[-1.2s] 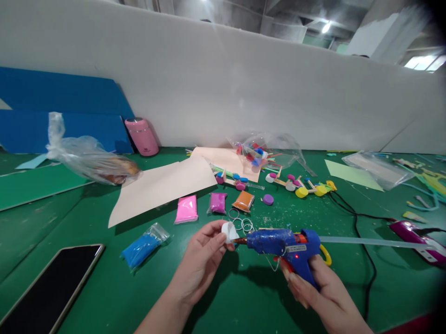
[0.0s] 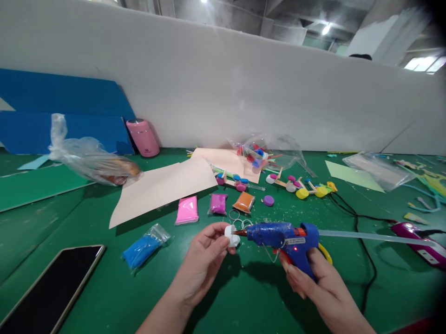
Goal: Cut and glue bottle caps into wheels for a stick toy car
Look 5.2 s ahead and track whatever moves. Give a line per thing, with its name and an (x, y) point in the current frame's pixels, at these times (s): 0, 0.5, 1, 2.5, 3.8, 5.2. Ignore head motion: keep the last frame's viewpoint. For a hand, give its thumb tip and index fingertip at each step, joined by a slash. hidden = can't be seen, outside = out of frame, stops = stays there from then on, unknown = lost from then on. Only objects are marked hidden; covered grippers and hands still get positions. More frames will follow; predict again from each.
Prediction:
blue hot glue gun: (289, 240) (291, 242) (292, 245) (292, 248) (312, 218) (307, 216)
white bottle cap: (230, 235) (230, 235) (231, 235) (227, 233) (206, 220) (221, 228)
left hand: (226, 235)/(228, 225) (226, 234)/(228, 225) (226, 232)/(228, 225) (218, 231)/(224, 224) (199, 216)/(202, 211) (215, 225)/(217, 220)
right hand: (285, 262)/(278, 254) (287, 265)/(278, 257) (286, 267)/(277, 260) (288, 270)/(282, 266) (310, 224)/(314, 221) (230, 244)/(228, 224)

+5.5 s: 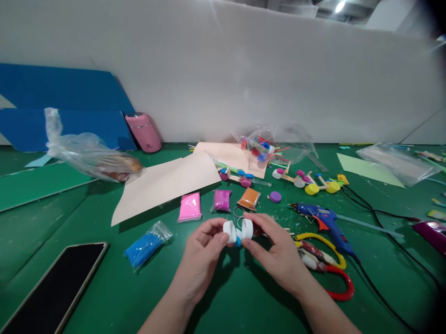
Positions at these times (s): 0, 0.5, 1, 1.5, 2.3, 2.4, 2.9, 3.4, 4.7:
white bottle cap: (229, 232) (234, 236) (236, 238) stops
white bottle cap: (247, 229) (243, 236) (243, 238) stops
left hand: (225, 230)/(225, 222) (230, 235)/(229, 226) (232, 238)/(231, 229) (233, 238)/(232, 228) (234, 240)/(233, 228) stops
right hand: (242, 238)/(238, 214) (239, 248)/(234, 219) (239, 249)/(233, 221) (238, 249)/(233, 221) (240, 250)/(234, 223) stops

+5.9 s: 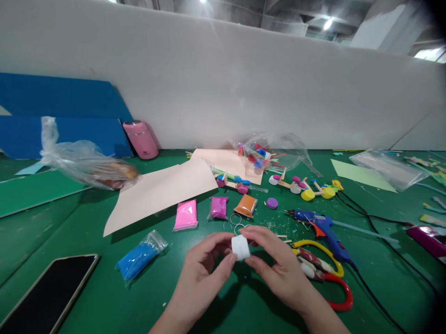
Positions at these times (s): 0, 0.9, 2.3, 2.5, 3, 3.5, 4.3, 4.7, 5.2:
left hand: (230, 250)/(232, 233) (233, 257)/(235, 237) (232, 258)/(242, 240) (232, 256)/(235, 232) (232, 255)/(236, 237) stops

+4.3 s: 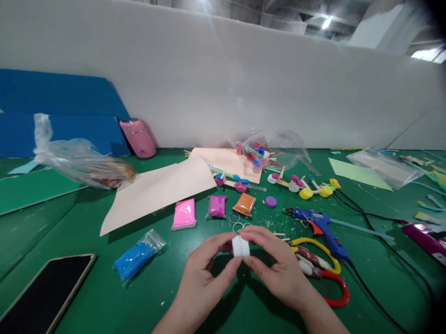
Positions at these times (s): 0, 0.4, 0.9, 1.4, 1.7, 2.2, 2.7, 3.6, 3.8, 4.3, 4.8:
white bottle cap: (237, 246) (237, 246) (237, 246) (238, 243) (234, 247) (237, 256) (236, 260) (234, 255) (236, 248) (235, 248) (235, 252)
white bottle cap: (245, 247) (245, 247) (245, 245) (246, 244) (242, 248) (245, 257) (244, 261) (242, 255) (243, 249) (243, 248) (243, 253)
left hand: (233, 255)/(236, 234) (233, 256)/(237, 237) (232, 256)/(236, 236) (230, 251)/(231, 230) (235, 250)/(237, 235) (234, 248)/(242, 249) (244, 268)/(244, 251) (239, 256)/(241, 238) (238, 256)/(236, 229) (237, 253)/(238, 233) (234, 249)/(237, 235)
right hand: (243, 256)/(235, 235) (244, 256)/(234, 235) (244, 256)/(238, 229) (244, 254)/(236, 231) (242, 258)/(231, 237) (238, 273)/(231, 241) (238, 275)/(229, 246) (238, 269)/(232, 232) (239, 260)/(232, 237) (239, 261)/(234, 233) (238, 262)/(233, 242)

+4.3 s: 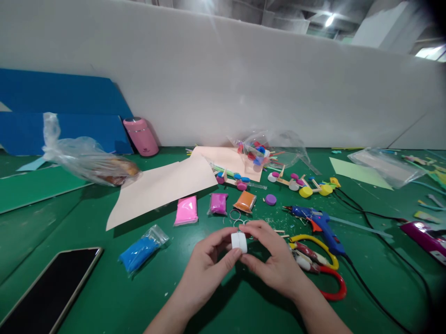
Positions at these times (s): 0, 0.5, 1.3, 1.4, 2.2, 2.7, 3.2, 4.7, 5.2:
white bottle cap: (236, 242) (235, 246) (235, 242) (237, 241) (238, 244) (237, 244) (237, 244) (218, 232) (216, 232)
white bottle cap: (242, 242) (242, 247) (242, 241) (244, 242) (245, 245) (245, 245) (244, 245) (223, 229) (220, 229)
left hand: (237, 247)/(238, 228) (234, 243)/(237, 230) (235, 248)/(236, 227) (235, 249)/(234, 222) (237, 252)/(239, 232) (237, 250)/(239, 231) (236, 252)/(234, 228) (220, 232)/(219, 222) (217, 232)/(217, 220)

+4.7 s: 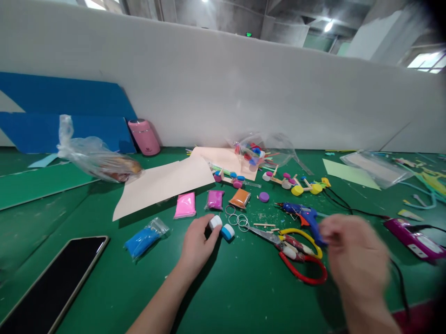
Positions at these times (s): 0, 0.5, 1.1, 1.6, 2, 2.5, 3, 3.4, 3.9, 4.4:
blue and white bottle cap wheel: (228, 232) (229, 238) stops
scissors with red and yellow handles: (289, 248) (289, 248) (289, 248) (289, 248) (289, 248) (288, 248) (289, 244) (291, 237) (287, 229) (287, 229)

